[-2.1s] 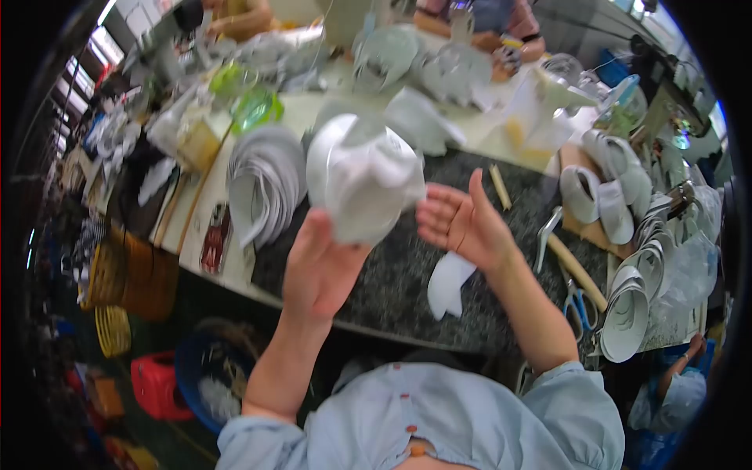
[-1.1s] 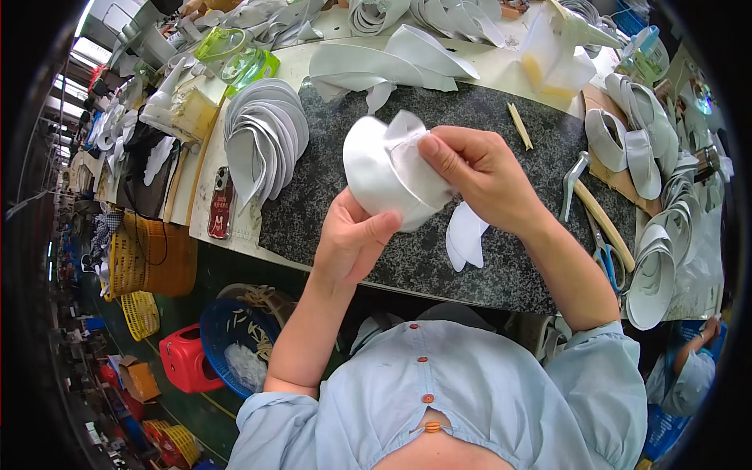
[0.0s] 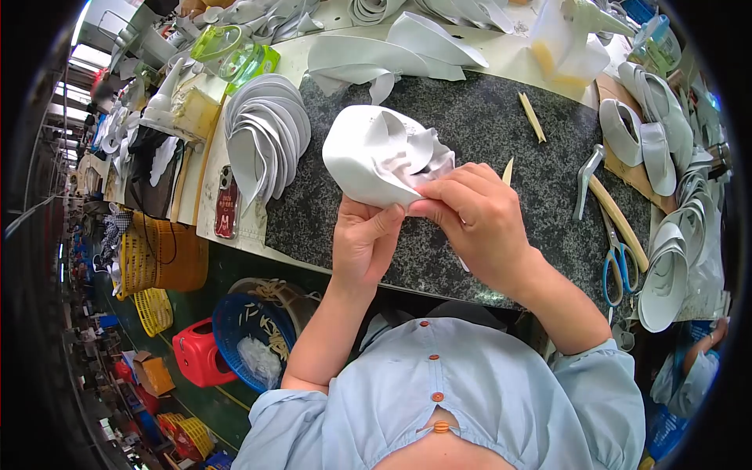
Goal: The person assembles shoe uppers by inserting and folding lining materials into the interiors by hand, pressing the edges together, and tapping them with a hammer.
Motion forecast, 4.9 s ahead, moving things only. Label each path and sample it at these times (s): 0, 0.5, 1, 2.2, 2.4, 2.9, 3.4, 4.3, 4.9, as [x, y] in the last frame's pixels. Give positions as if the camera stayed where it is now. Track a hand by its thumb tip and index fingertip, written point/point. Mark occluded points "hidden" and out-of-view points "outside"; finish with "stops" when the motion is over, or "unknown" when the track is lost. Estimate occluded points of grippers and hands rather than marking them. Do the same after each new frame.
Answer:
white shoe upper with rhinestone bow: [385, 156] [380, 164] [377, 169] [377, 181] [377, 168] [382, 164] [376, 156] [393, 145] [397, 144]
left hand: [393, 211]/[376, 162] [390, 212]/[389, 183] [403, 214]/[392, 180] [399, 217]/[395, 188] [392, 210]/[388, 183] [402, 214]/[399, 192] [397, 198]/[393, 175] [373, 170]/[382, 152] [376, 170]/[383, 147]
right hand: [417, 209]/[427, 193] [425, 224]/[429, 197] [424, 204]/[430, 193] [414, 195]/[416, 171] [418, 196]/[426, 171] [420, 212]/[425, 204] [423, 207]/[424, 184] [431, 197]/[431, 179] [429, 188]/[428, 167]

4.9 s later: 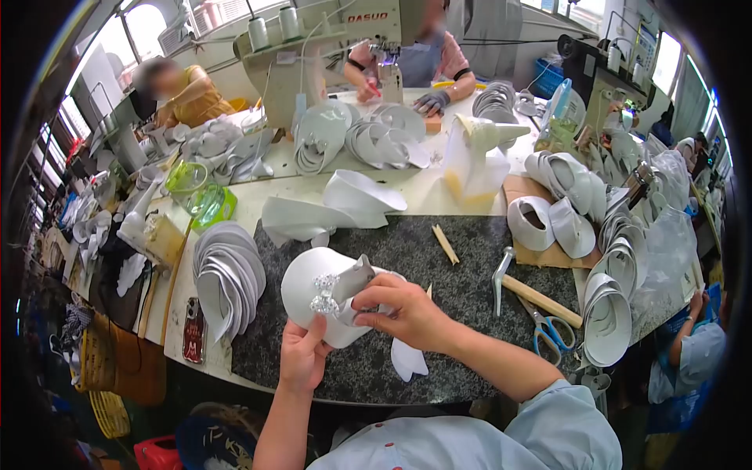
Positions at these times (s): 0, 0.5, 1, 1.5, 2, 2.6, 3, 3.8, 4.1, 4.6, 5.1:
white shoe upper with rhinestone bow: [333, 294] [347, 310] [339, 294] [339, 303] [344, 295] [382, 311] [390, 329] [348, 312] [341, 311] [347, 305] [356, 314]
left hand: [320, 314]/[323, 295] [356, 340]/[347, 313] [334, 318]/[327, 298] [325, 324]/[328, 306] [322, 338]/[320, 311] [341, 347]/[343, 323] [344, 357]/[347, 329] [338, 351]/[332, 326] [336, 352]/[327, 324] [336, 343]/[333, 313] [334, 339]/[332, 302]
right hand: [359, 324]/[356, 309] [370, 321]/[368, 315] [363, 327]/[362, 316] [359, 331]/[357, 323] [374, 335]/[366, 328] [393, 326]/[378, 324] [385, 318]/[379, 311] [369, 341]/[370, 334] [368, 344]/[367, 340] [381, 339]/[378, 332] [389, 295]/[370, 297]

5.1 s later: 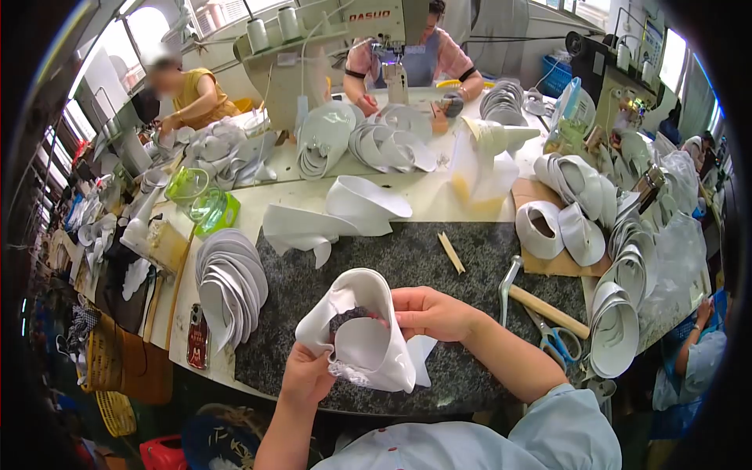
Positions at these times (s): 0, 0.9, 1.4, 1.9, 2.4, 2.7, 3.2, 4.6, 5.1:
white shoe upper with rhinestone bow: [356, 329] [410, 205] [356, 250] [332, 306] [334, 334] [338, 338] [344, 337] [350, 348] [345, 349]
left hand: [334, 354]/[333, 315] [379, 221]/[363, 187] [335, 264]/[332, 245] [325, 334]/[319, 314] [333, 355]/[327, 337] [338, 361]/[331, 341] [343, 363]/[340, 340] [353, 375]/[344, 336] [348, 376]/[342, 340]
right hand: [389, 312]/[371, 313] [403, 189]/[408, 187] [415, 170]/[409, 166] [363, 342]/[361, 331] [363, 361]/[355, 355] [355, 367]/[356, 361] [372, 364]/[371, 366] [372, 376]/[365, 367] [363, 373]/[358, 365]

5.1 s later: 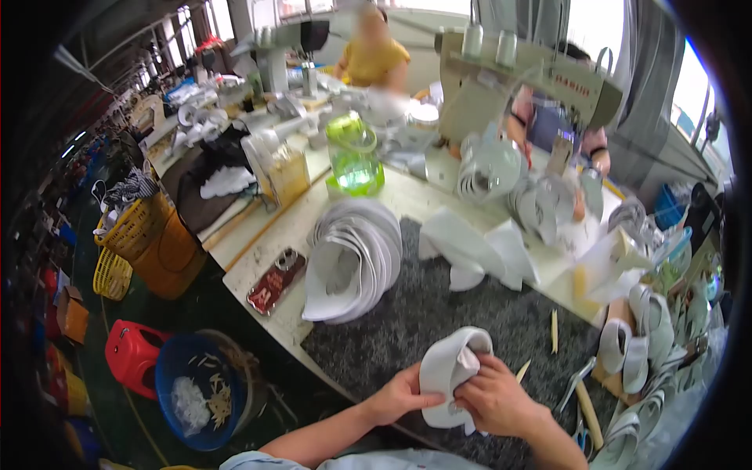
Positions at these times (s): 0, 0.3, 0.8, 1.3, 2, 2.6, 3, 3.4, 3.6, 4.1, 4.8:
white shoe upper with rhinestone bow: [454, 376] [460, 376] [477, 381] [463, 356] [471, 357] [467, 360] [466, 354] [470, 357] [472, 357] [468, 374] [461, 366]
left hand: [440, 400]/[449, 365] [447, 401]/[455, 367] [461, 411]/[471, 376] [447, 378]/[449, 341] [456, 371]/[458, 345] [456, 377]/[457, 352] [443, 355]/[445, 339] [442, 362]/[447, 342] [445, 364]/[451, 344] [441, 380]/[450, 356] [441, 358]/[452, 338]
right hand: [461, 404]/[462, 395] [469, 406]/[469, 397] [484, 418]/[483, 405] [502, 373]/[503, 357] [484, 366]/[493, 352] [473, 380]/[476, 373] [470, 383]/[476, 375] [464, 377]/[472, 373] [466, 379]/[474, 375] [464, 365]/[457, 361] [477, 347]/[478, 345]

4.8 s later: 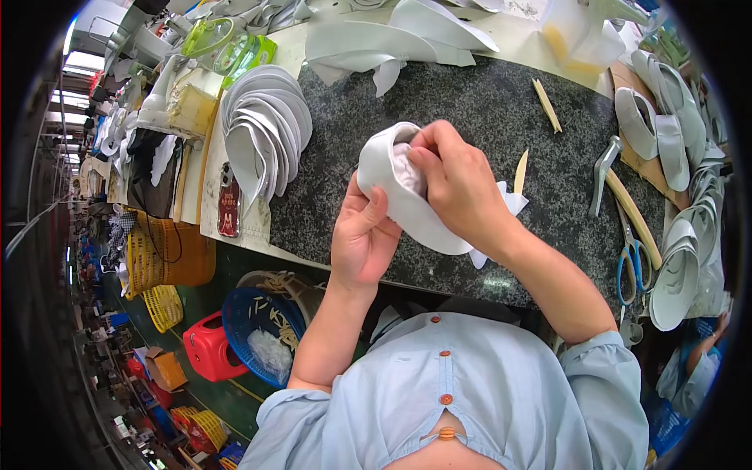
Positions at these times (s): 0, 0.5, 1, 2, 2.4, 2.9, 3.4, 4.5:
white shoe upper with rhinestone bow: [409, 187] [401, 189] [406, 187] [384, 204] [393, 207] [395, 206] [384, 175] [350, 166]
left hand: [368, 188]/[380, 155] [365, 188]/[380, 160] [370, 196]/[380, 163] [407, 206]/[402, 188] [412, 200]/[416, 195] [405, 181]/[413, 180] [381, 176]/[390, 162] [363, 154]/[361, 142]
right hand: [417, 153]/[422, 149] [406, 149]/[411, 158] [411, 178]/[415, 154] [466, 240]/[448, 225] [472, 226]/[454, 205] [424, 200]/[423, 188] [400, 174]/[402, 173] [362, 149]/[369, 160]

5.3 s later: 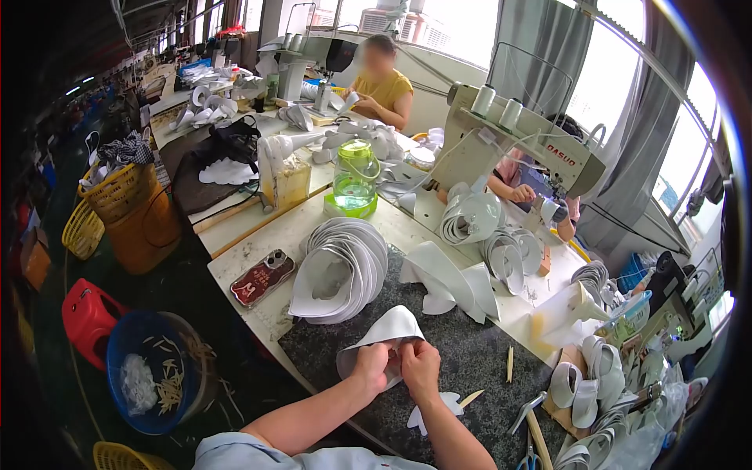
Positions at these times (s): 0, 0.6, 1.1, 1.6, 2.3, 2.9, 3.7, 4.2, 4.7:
white shoe upper with rhinestone bow: [385, 343] [391, 349] [398, 356] [402, 383] [393, 380] [392, 378] [385, 379] stops
left hand: [397, 337]/[399, 331] [404, 344]/[404, 332] [402, 352]/[409, 345] [421, 374]/[421, 375] [410, 378]/[415, 373] [403, 379]/[416, 374] [404, 369]/[409, 362] [405, 376]/[408, 375] [402, 379]/[408, 375]
right hand: [407, 341]/[402, 351] [413, 342]/[413, 354] [418, 370]/[417, 377] [441, 384]/[451, 374] [423, 393]/[426, 388] [422, 394]/[429, 387] [420, 390]/[427, 386] [420, 396]/[424, 390] [425, 407]/[440, 392]

